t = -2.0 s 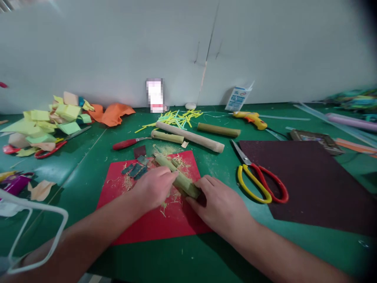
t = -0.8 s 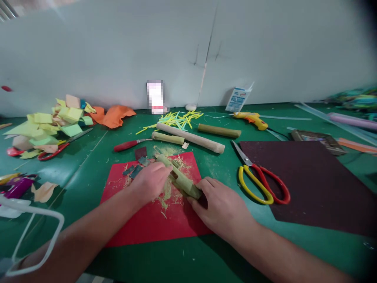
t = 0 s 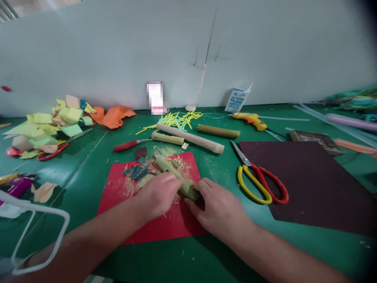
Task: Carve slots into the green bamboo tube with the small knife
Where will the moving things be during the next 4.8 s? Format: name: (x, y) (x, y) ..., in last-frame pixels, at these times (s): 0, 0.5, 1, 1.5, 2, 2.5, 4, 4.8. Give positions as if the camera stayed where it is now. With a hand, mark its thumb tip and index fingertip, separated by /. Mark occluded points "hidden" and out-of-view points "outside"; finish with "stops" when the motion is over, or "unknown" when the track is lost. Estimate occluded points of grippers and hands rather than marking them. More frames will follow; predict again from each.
small dark scraping blade: hidden hidden hidden (164, 160) (188, 187) hidden (158, 156) (157, 155)
left hand: (174, 180)/(180, 177) (168, 171)/(173, 169) (168, 175)/(174, 173) (168, 175)/(173, 173) (175, 186)/(181, 186) (171, 182)/(178, 179) (163, 170)/(167, 169) (156, 154)/(159, 153)

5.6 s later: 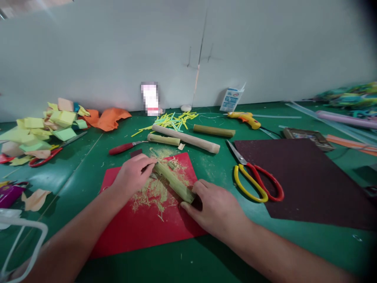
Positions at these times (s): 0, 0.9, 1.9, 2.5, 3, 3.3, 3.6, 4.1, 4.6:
small dark scraping blade: (157, 160) (157, 161) (150, 156) (152, 158) (157, 163) (157, 162) (160, 161) (159, 159) (172, 174)
left hand: (154, 164)/(159, 163) (153, 163)/(156, 161) (151, 157)/(150, 154) (153, 160)/(154, 158) (157, 165)/(158, 160) (157, 165)/(158, 161) (156, 164)/(159, 159) (156, 164)/(162, 159) (166, 177)/(172, 173)

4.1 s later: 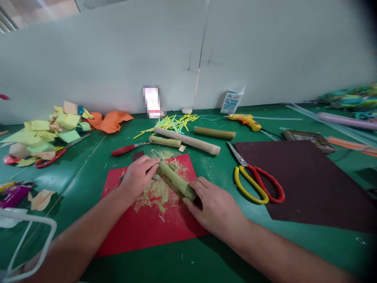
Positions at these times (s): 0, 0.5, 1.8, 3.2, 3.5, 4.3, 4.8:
small dark scraping blade: (160, 160) (173, 176) hidden hidden hidden hidden (187, 185)
left hand: (157, 165)/(163, 160) (167, 178)/(173, 174) (167, 177)/(171, 175) (166, 175)/(168, 175) (164, 173)/(168, 171) (164, 171)/(165, 171) (175, 185)/(178, 186)

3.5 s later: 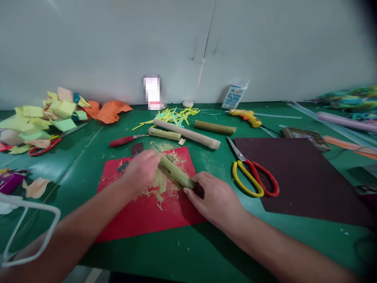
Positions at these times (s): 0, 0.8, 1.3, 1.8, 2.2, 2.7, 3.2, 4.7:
left hand: (164, 166)/(168, 163) (163, 163)/(165, 164) (175, 177)/(177, 178) (165, 166)/(169, 164) (165, 166)/(169, 165) (173, 179)/(177, 178) (171, 179)/(177, 173) (177, 181)/(180, 180)

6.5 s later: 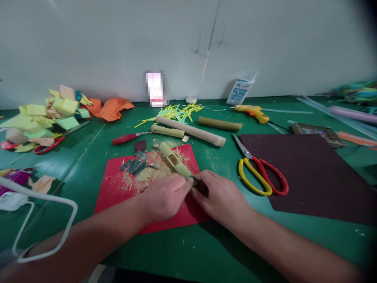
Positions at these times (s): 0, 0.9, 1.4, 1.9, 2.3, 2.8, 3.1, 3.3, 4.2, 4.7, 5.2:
small dark scraping blade: (193, 179) (180, 162) (182, 164) (185, 169) (193, 181) (191, 180) (191, 180) (184, 168) (178, 157) (182, 165) (182, 165)
left hand: (182, 180)/(184, 177) (178, 175)/(184, 169) (178, 177)/(184, 169) (181, 180)/(187, 174) (184, 187)/(187, 185) (181, 182)/(187, 178) (180, 181)/(187, 176) (179, 175)/(185, 170) (177, 173)/(183, 167) (175, 172)/(181, 166) (176, 172)/(185, 166)

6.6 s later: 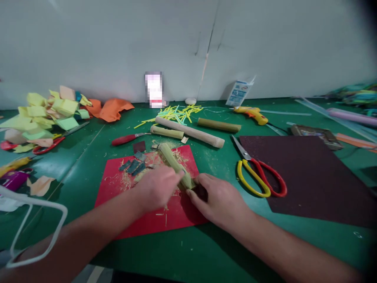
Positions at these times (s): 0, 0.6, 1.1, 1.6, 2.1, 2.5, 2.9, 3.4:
small dark scraping blade: (184, 171) (191, 183) (189, 177) (182, 168) (176, 159) (189, 176) (192, 175) (192, 179)
left hand: (173, 174)/(180, 168) (177, 183)/(185, 175) (182, 190)/(190, 183) unknown

